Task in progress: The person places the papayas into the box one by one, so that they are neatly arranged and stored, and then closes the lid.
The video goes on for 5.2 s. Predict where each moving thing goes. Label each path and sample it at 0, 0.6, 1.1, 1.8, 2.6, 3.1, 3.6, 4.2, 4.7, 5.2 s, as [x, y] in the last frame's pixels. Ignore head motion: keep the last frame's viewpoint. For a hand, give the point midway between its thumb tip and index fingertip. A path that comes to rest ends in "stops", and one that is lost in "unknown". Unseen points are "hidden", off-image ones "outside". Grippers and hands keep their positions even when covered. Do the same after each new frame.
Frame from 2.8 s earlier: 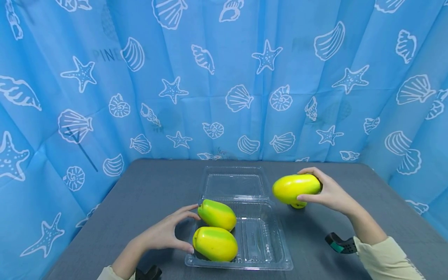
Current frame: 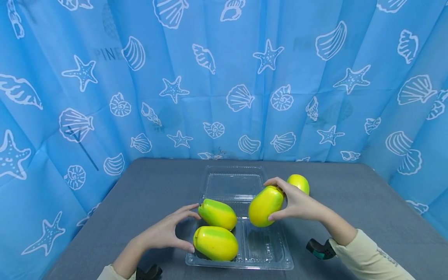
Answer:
yellow-green papaya: [266, 206] [263, 209] [261, 211] [258, 212] [252, 215] [249, 217] [249, 217] [249, 219] [250, 225] [251, 225]
right hand: [270, 201] [266, 204] [261, 207] [257, 208] [251, 213] [249, 214] [247, 214] [248, 214] [254, 212] [253, 217]

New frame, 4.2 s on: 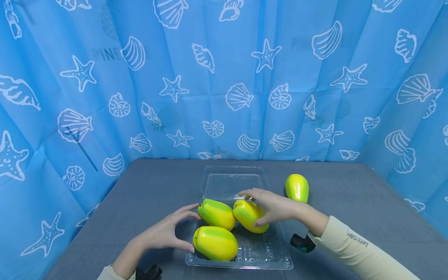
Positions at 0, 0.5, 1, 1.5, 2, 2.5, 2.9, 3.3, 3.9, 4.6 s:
right hand: [250, 211] [256, 208] [255, 213] [256, 210] [257, 206] [273, 195] [289, 186] [294, 187] [297, 192] [301, 187]

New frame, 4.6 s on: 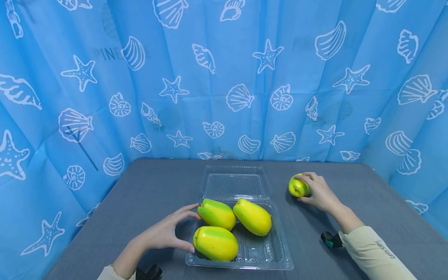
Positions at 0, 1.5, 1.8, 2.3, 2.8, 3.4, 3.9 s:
yellow-green papaya: [300, 187] [296, 183] [292, 184] [287, 187] [284, 190] [279, 197] [275, 204]
right hand: [302, 188] [300, 179] [297, 179] [294, 181] [290, 184] [284, 190] [280, 195]

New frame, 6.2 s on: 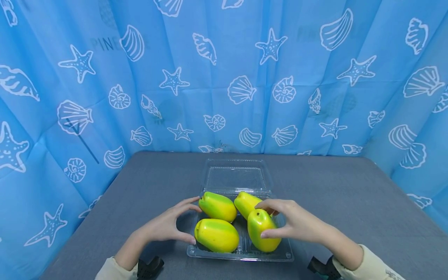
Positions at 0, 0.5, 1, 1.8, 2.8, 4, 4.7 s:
yellow-green papaya: [264, 230] [262, 234] [261, 235] [258, 237] stops
right hand: [261, 221] [259, 224] [256, 227] [250, 229] [247, 232] [275, 182] [273, 181]

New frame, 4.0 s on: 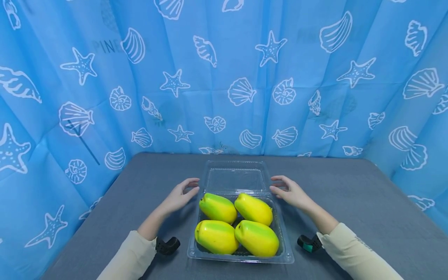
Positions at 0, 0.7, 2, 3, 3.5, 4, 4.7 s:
clear plastic box with hinged lid: [239, 210] [239, 208] [239, 201] stops
left hand: [203, 184] [207, 186] [206, 177] [204, 172] stops
right hand: [275, 183] [273, 183] [275, 179] [278, 173] [279, 174] [280, 174] [282, 175]

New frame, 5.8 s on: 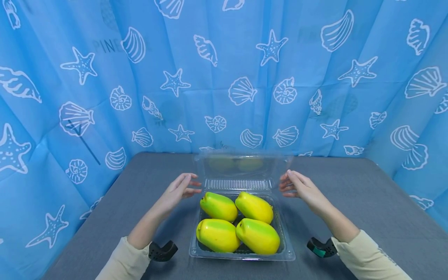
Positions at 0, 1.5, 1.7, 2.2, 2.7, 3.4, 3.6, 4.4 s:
clear plastic box with hinged lid: [240, 205] [241, 216] [242, 217] [242, 219] [241, 221] [240, 222] [241, 222] [240, 218]
left hand: [200, 177] [198, 194] [199, 197] [198, 203] [198, 215] [199, 228] stops
right hand: [288, 176] [290, 195] [291, 198] [293, 210] [295, 227] [294, 241] [293, 241] [287, 234]

